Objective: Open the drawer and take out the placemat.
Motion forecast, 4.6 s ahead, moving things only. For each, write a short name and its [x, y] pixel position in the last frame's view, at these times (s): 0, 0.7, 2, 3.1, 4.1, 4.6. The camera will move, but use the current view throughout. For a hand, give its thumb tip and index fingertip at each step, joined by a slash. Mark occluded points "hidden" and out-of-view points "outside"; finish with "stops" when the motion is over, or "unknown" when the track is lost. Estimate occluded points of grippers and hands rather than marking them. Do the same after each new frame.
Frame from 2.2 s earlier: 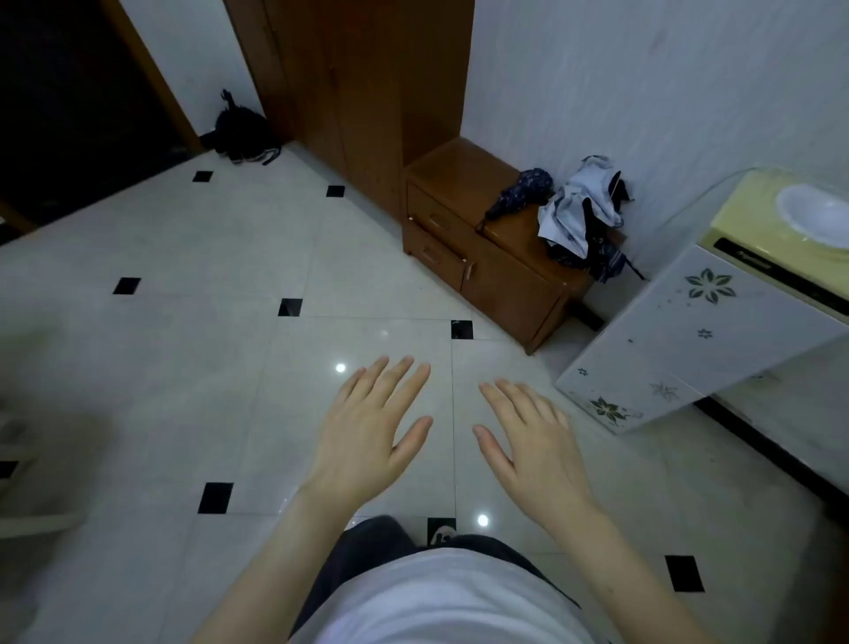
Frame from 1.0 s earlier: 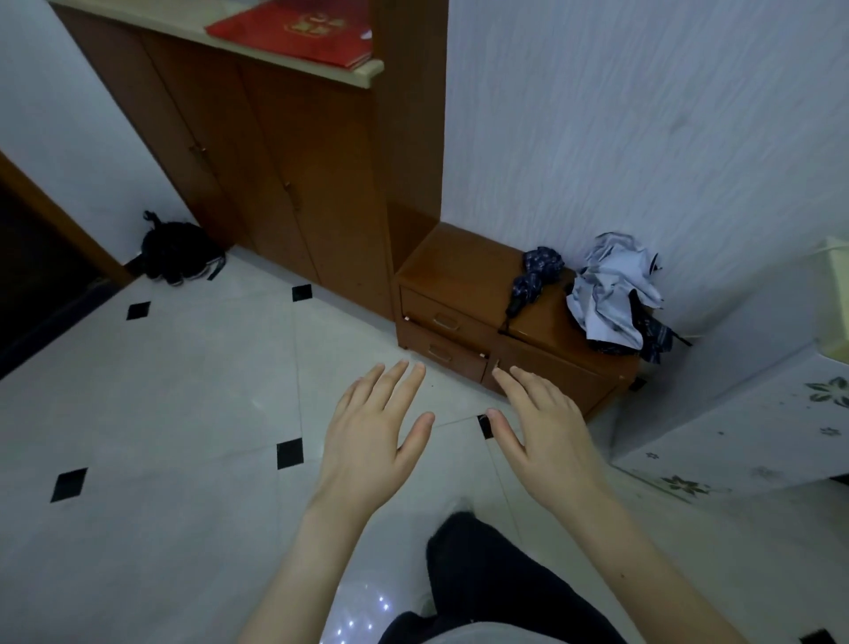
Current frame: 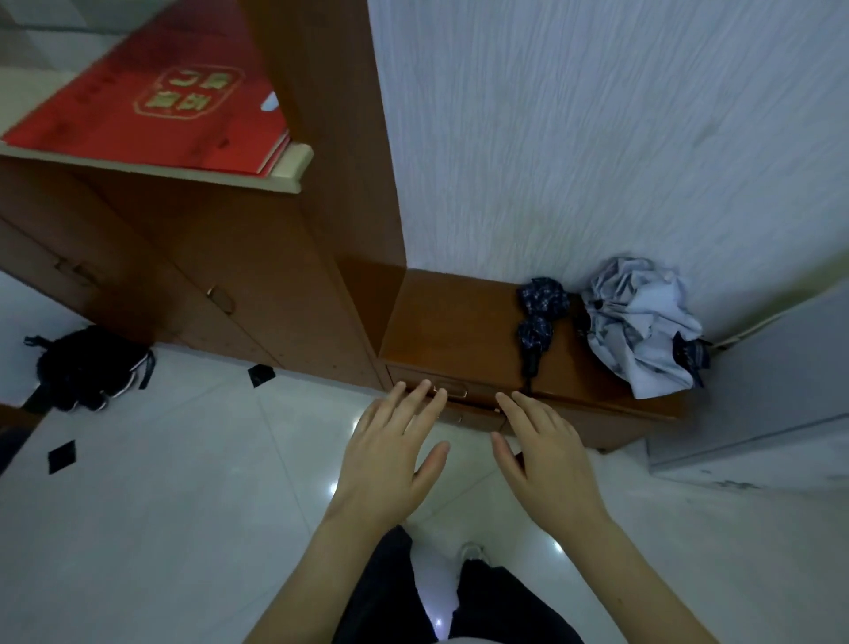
brown wooden drawer with white interior: [455, 393] [455, 393] [449, 393] [446, 399] [438, 431] [435, 450]
left hand: [445, 439]/[439, 393] [402, 394]/[409, 369] [444, 406]/[450, 394] [444, 421]/[449, 414] [444, 442]/[432, 435] [439, 461]/[429, 451]
right hand: [497, 433]/[501, 400] [432, 394]/[443, 376] [449, 386]/[448, 365] stops

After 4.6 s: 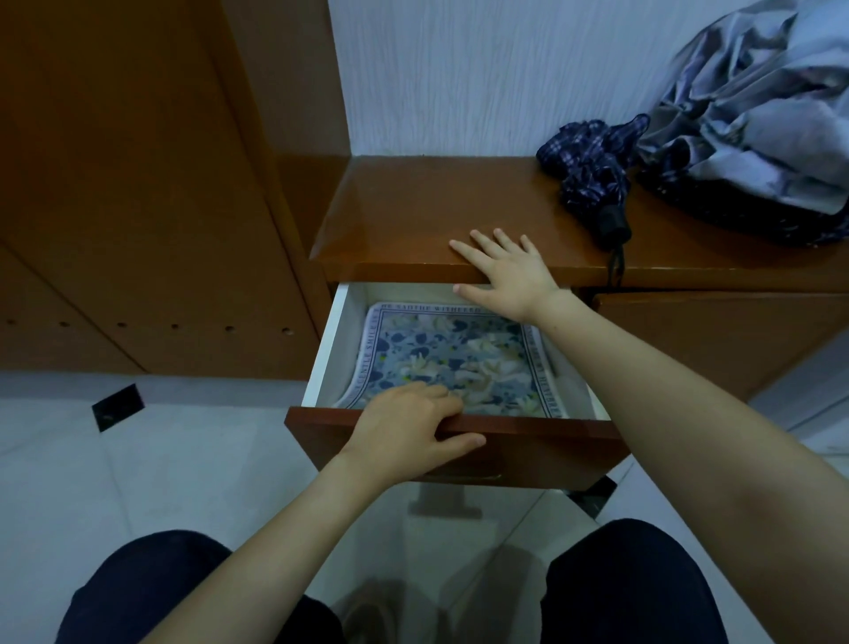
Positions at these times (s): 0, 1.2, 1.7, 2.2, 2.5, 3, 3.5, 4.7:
brown wooden drawer with white interior: [462, 422] [464, 487] stops
stack of blue floral placemats: [451, 364] [451, 364] [451, 364] [451, 364] [451, 364] [486, 274] [475, 289] [474, 242]
left hand: [484, 433]/[450, 424] [486, 467]/[437, 473] [494, 407]/[482, 401] [515, 455]/[517, 435] [517, 451]/[518, 432] [551, 467]/[530, 424] [533, 453]/[513, 444] [495, 456]/[501, 410]
right hand: [454, 284]/[453, 239] [457, 283]/[454, 240] [506, 367]/[488, 343] [552, 455]/[514, 430] [562, 465]/[513, 430] [546, 419]/[517, 401] [579, 462]/[537, 448] [556, 397]/[538, 395]

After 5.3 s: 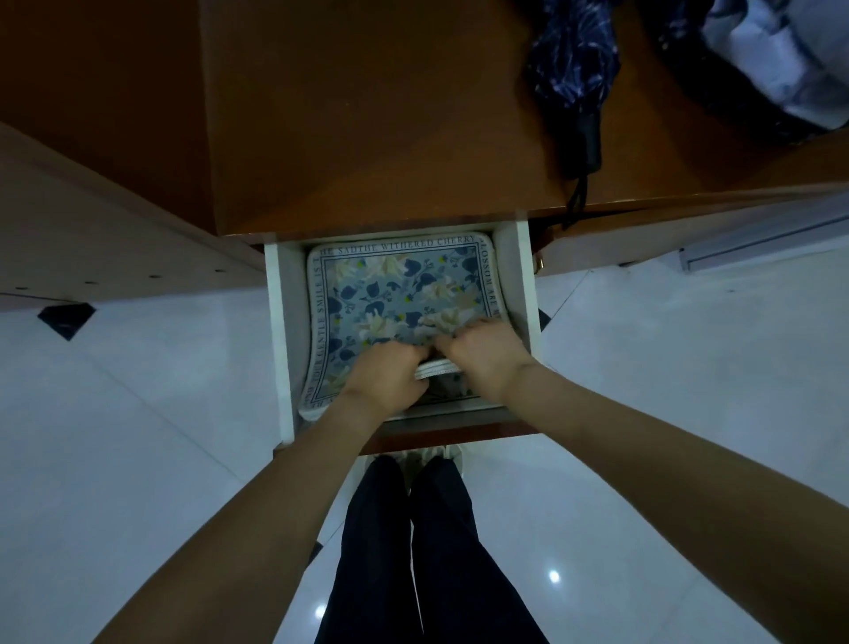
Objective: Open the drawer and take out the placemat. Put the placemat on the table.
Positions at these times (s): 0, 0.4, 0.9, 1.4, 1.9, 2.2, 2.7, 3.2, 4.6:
stack of blue floral placemats: [405, 316] [404, 320] [401, 305] [398, 333] [388, 352] [407, 379] [395, 475] outside hidden
left hand: [418, 374]/[421, 366] [385, 386]/[398, 346] [368, 354]/[388, 323] [318, 349]/[310, 337] [338, 393]/[329, 351] [329, 399]/[316, 357] [290, 514]/[277, 417] outside unknown
right hand: [460, 362]/[444, 341] [458, 361]/[465, 347] [457, 338]/[434, 324] [443, 368]/[418, 343] [411, 392]/[410, 359] [493, 359]/[497, 342] [508, 497]/[497, 405] outside/[462, 326] unknown

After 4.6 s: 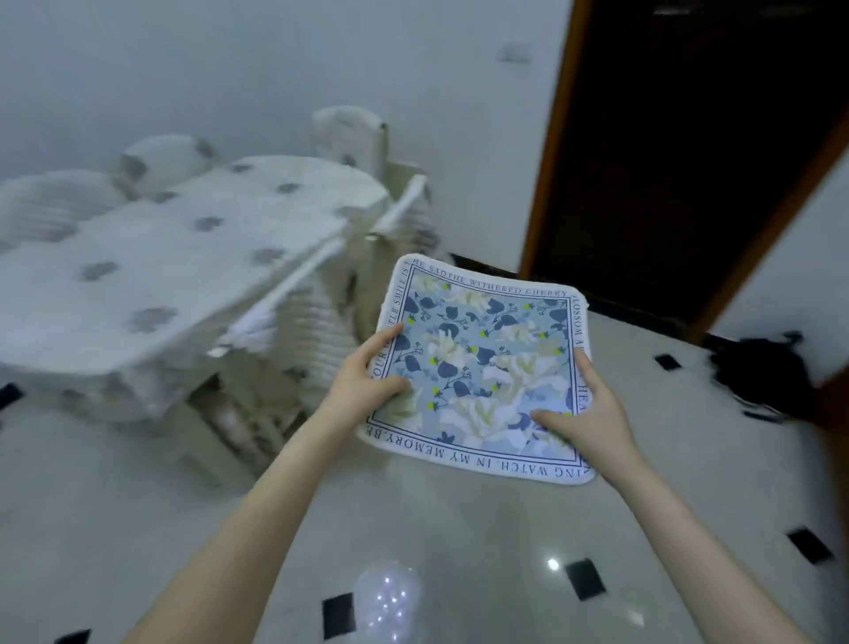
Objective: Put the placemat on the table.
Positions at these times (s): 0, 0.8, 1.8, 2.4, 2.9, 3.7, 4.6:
stack of blue floral placemats: [480, 368] [121, 304] outside outside outside outside [12, 268]
left hand: [410, 386]/[405, 326] [53, 351]/[14, 310] outside outside outside outside outside
right hand: [533, 416]/[572, 348] [191, 310]/[195, 254] outside outside outside/[17, 241] [9, 282]/[47, 261] [20, 282]/[47, 273]

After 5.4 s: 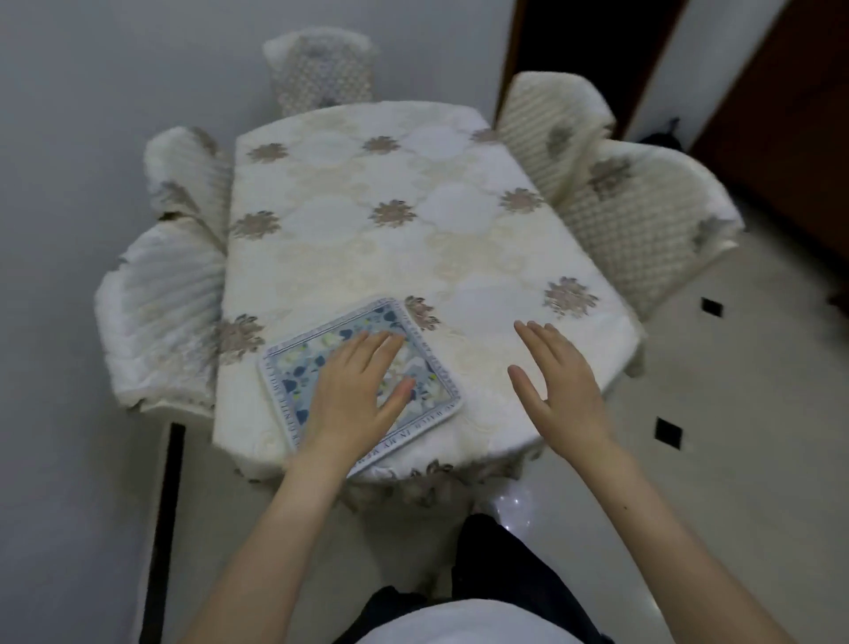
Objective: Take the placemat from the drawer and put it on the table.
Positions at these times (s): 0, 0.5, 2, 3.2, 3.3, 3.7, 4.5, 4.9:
left hand: [410, 377]/[399, 338] [633, 528]/[629, 480] outside outside outside outside outside outside
right hand: [514, 366]/[518, 326] [797, 604]/[811, 556] outside outside outside outside outside outside

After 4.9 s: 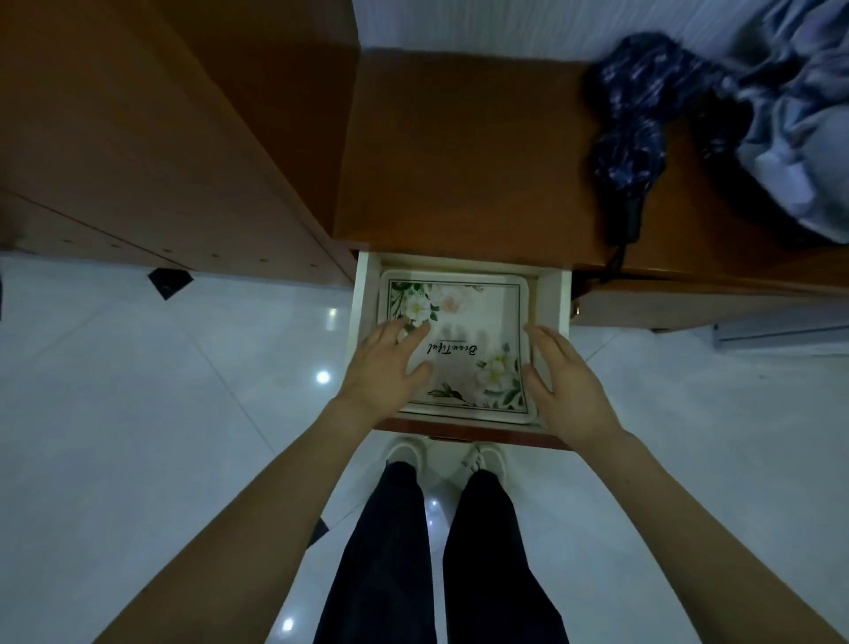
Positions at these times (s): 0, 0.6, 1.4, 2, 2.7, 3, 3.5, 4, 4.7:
white floral "Beautiful" placemat: [454, 345] [452, 344] [454, 343] [444, 346] [456, 356] [471, 354] [382, 449] hidden hidden
left hand: [431, 356]/[424, 318] [420, 387]/[408, 364] [400, 373]/[399, 357] [368, 346]/[379, 314] [381, 381]/[375, 336] [383, 392]/[373, 329] outside unknown
right hand: [526, 365]/[527, 323] [488, 393]/[490, 368] [498, 391]/[497, 373] [494, 366]/[511, 344] [503, 395]/[517, 329] [539, 389]/[548, 311] [790, 557]/[749, 157] unknown

